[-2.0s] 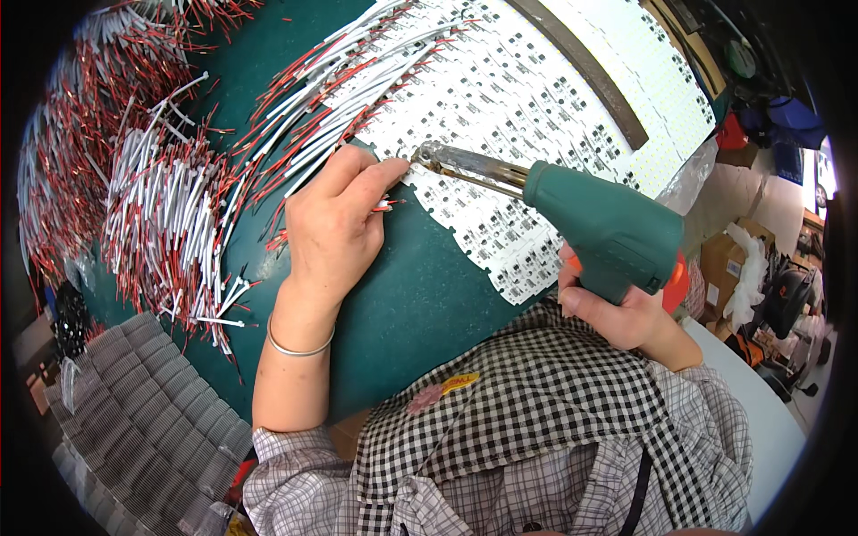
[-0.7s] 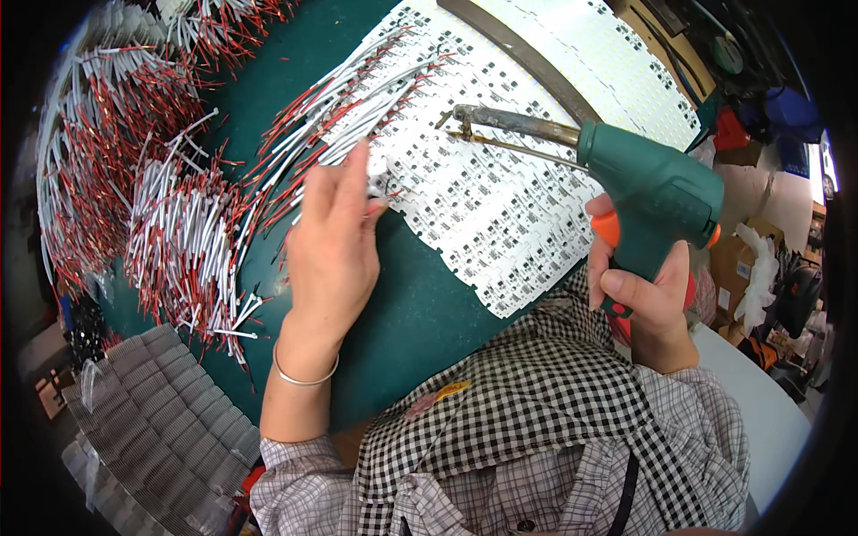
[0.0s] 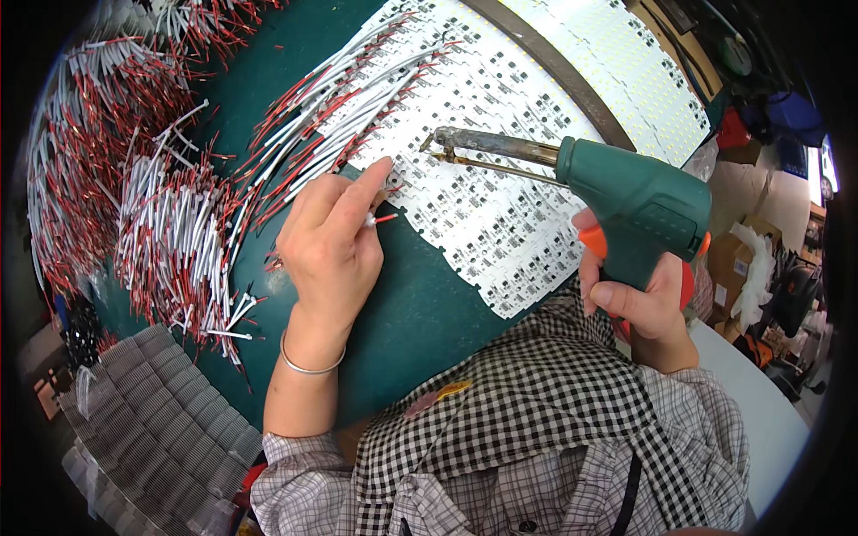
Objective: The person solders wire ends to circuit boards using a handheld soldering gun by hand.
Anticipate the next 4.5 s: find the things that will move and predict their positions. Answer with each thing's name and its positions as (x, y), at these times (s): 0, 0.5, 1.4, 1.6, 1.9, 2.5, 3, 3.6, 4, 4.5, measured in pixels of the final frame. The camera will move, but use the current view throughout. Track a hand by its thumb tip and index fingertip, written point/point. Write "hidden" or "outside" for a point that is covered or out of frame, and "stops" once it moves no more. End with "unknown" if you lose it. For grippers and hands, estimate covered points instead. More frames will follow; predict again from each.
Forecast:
green soldering gun: (625, 193) (613, 195) (577, 203) (574, 201) (614, 183) (611, 217) (588, 232) (644, 197) (649, 184) (635, 187)
small bunch of red and white wires: (374, 220) (374, 217) (377, 213) (378, 212) (378, 213) (382, 209) (386, 214) (392, 216) (327, 227) (385, 198)
left hand: (351, 205)/(382, 165) (353, 204)/(384, 170) (350, 209)/(385, 175) (361, 206)/(389, 177) (351, 211)/(385, 176) (368, 202)/(395, 181) (368, 205)/(394, 182) (376, 203)/(396, 184) (322, 185)/(336, 137) (366, 185)/(389, 163)
right hand: (595, 291)/(594, 204) (583, 291)/(575, 210) (555, 288)/(554, 247) (551, 289)/(555, 246) (574, 281)/(573, 213) (582, 307)/(579, 233) (562, 311)/(557, 269) (599, 291)/(605, 200) (614, 276)/(614, 194) (601, 276)/(596, 198)

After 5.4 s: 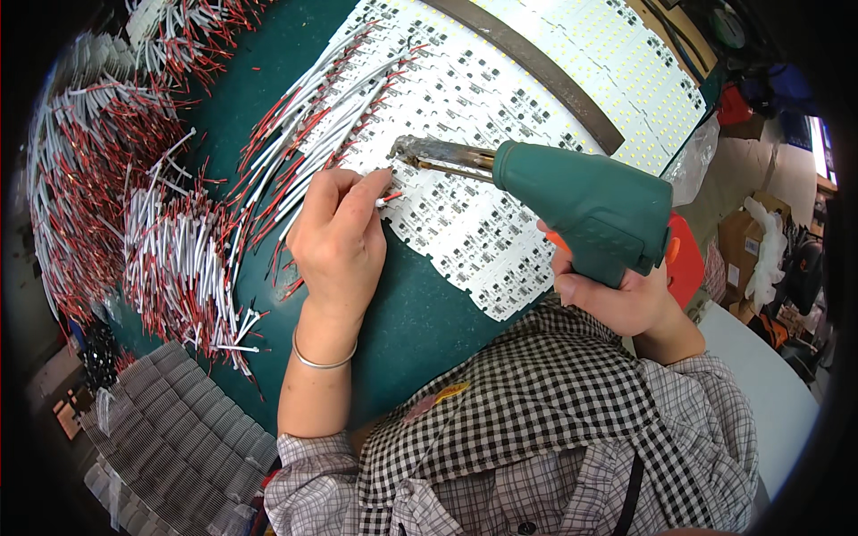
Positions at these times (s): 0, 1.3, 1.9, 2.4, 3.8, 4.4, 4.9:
green soldering gun: (576, 198) (616, 189) (585, 213) (630, 193) (634, 172) (613, 179) (597, 180)
small bunch of red and white wires: (382, 201) (370, 194) (383, 203) (388, 204) (390, 182) stops
left hand: (364, 197)/(382, 173) (364, 191)/(380, 173) (365, 197)/(389, 178) (366, 200)/(389, 179) (370, 179)/(388, 159) (367, 180)/(388, 156) (378, 175)/(390, 158)
right hand: (560, 285)/(563, 245) (586, 286)/(582, 206) (567, 300)/(570, 247) (585, 296)/(585, 218) (603, 271)/(601, 185) (586, 277)/(585, 195) (575, 272)/(570, 224)

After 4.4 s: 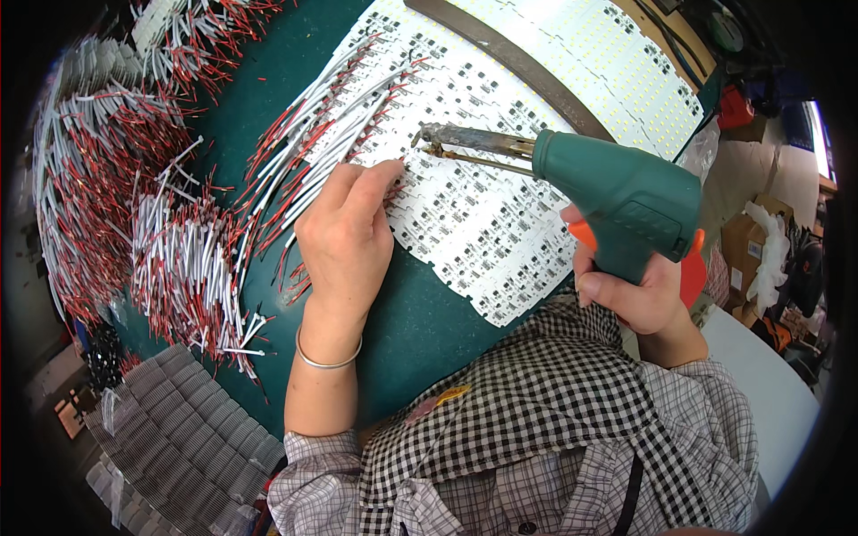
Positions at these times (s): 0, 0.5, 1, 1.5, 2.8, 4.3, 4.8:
green soldering gun: (610, 188) (594, 189) (578, 194) (611, 182) (630, 181) (653, 193) (673, 180)
left hand: (371, 189)/(391, 166) (381, 185)/(393, 168) (379, 183)/(393, 167) (385, 184)/(394, 171) (378, 187)/(393, 167) (369, 206)/(382, 183) (230, 287)/(223, 287)
right hand: (583, 284)/(582, 203) (573, 278)/(567, 232) (561, 282)/(565, 247) (584, 278)/(580, 202) (596, 273)/(596, 193) (607, 282)/(614, 196) (632, 263)/(630, 191)

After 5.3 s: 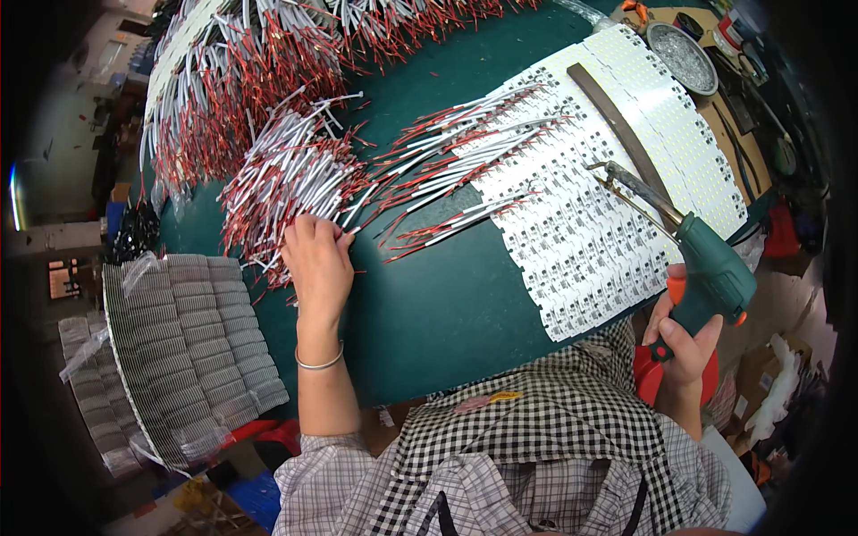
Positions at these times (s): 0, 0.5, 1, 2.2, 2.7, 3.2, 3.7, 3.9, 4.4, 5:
green soldering gun: (708, 264) (706, 265) (665, 242) (678, 220) (717, 242) (717, 246) (724, 242) (722, 244) (727, 247) (706, 250)
bunch of red and white wires: (319, 218) (310, 213) (404, 165) (512, 202) (399, 208) (440, 227) (436, 215) (535, 205) (562, 264) (404, 363)
single white wire with red ends: hidden (353, 254) (473, 273) hidden (486, 323) stops
single white wire with red ends: hidden hidden (410, 108) hidden (323, 185) (362, 280) (375, 272) (587, 253) (617, 292) hidden
left hand: (344, 236)/(331, 231) (306, 213)/(302, 206) (413, 173)/(418, 151) (540, 195)/(533, 195) (423, 194)/(428, 188) (485, 220)/(477, 197) (464, 190)/(473, 190) (531, 198)/(536, 181) (581, 243)/(586, 220) (446, 334)/(430, 322)
right hand: (664, 323)/(678, 267) (661, 324)/(678, 265) (585, 317)/(622, 231) (582, 275)/(630, 212) (626, 280)/(670, 220) (634, 290)/(673, 227) (641, 288)/(680, 224) (615, 295)/(673, 221) (639, 288)/(685, 227) (609, 306)/(661, 235)

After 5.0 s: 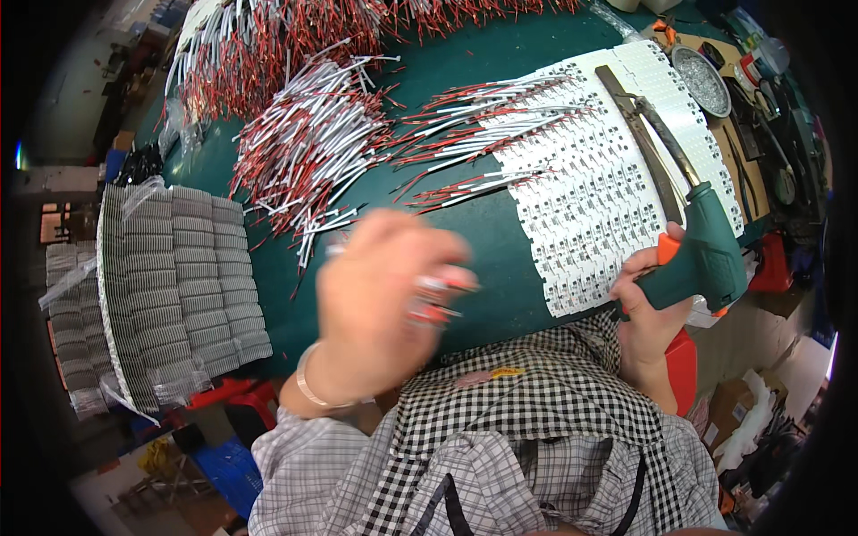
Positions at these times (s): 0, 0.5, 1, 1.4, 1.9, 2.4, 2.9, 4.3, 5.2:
green soldering gun: (708, 244) (716, 242) (722, 248) (722, 250) (724, 253) (725, 260) (720, 259) (712, 252) (678, 224)
bunch of red and white wires: (429, 297) (380, 235) (394, 301) (412, 301) (332, 240) (289, 241) (324, 230) (536, 212) (566, 288)
single white wire with red ends: (516, 265) (516, 265) (405, 262) hidden hidden hidden hidden hidden hidden
single white wire with red ends: (368, 268) (368, 268) (368, 268) (368, 268) (349, 229) hidden hidden hidden hidden
left hand: (472, 275)/(458, 260) (371, 240)/(373, 231) (425, 310)/(431, 299) (431, 299)/(436, 279) (332, 233)/(325, 225) (292, 225)/(287, 236) (341, 221)/(348, 203) (532, 193)/(565, 174) (575, 276)/(610, 260)
right hand: (616, 284)/(667, 227) (637, 282)/(679, 226) (654, 286)/(691, 233) (656, 287)/(691, 235) (661, 289)/(696, 239) (660, 292)/(695, 243) (658, 298)/(685, 243) (649, 302)/(667, 238) (623, 260)/(630, 259)

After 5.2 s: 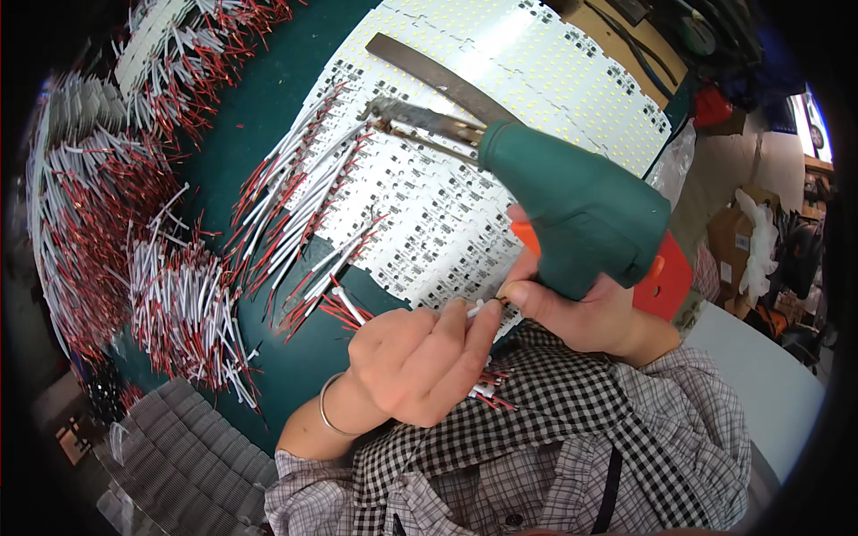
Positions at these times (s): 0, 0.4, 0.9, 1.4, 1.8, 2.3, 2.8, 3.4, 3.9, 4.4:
green soldering gun: (570, 198) (555, 214) (549, 203) (679, 190) (597, 228) (567, 225) (593, 213) (601, 237) (584, 242) (599, 237)
bunch of red and white wires: (449, 368) (457, 388) (459, 385) (362, 257) (361, 248) (366, 248) (368, 248) (371, 255) stops
left hand: (460, 336)/(488, 309) (463, 353)/(496, 338) (466, 355)/(500, 333) (348, 249)/(362, 210) (359, 234)/(372, 201) (364, 233)/(373, 201) (362, 233)/(373, 203) (370, 236)/(381, 204) stops
right hand: (510, 289)/(517, 287) (510, 314)/(515, 307) (508, 299)/(514, 290) (629, 286)/(630, 188) (565, 311)/(559, 233) (546, 302)/(534, 251) (554, 304)/(553, 236) (571, 317)/(565, 245) (557, 313)/(545, 268) (557, 318)/(557, 272)

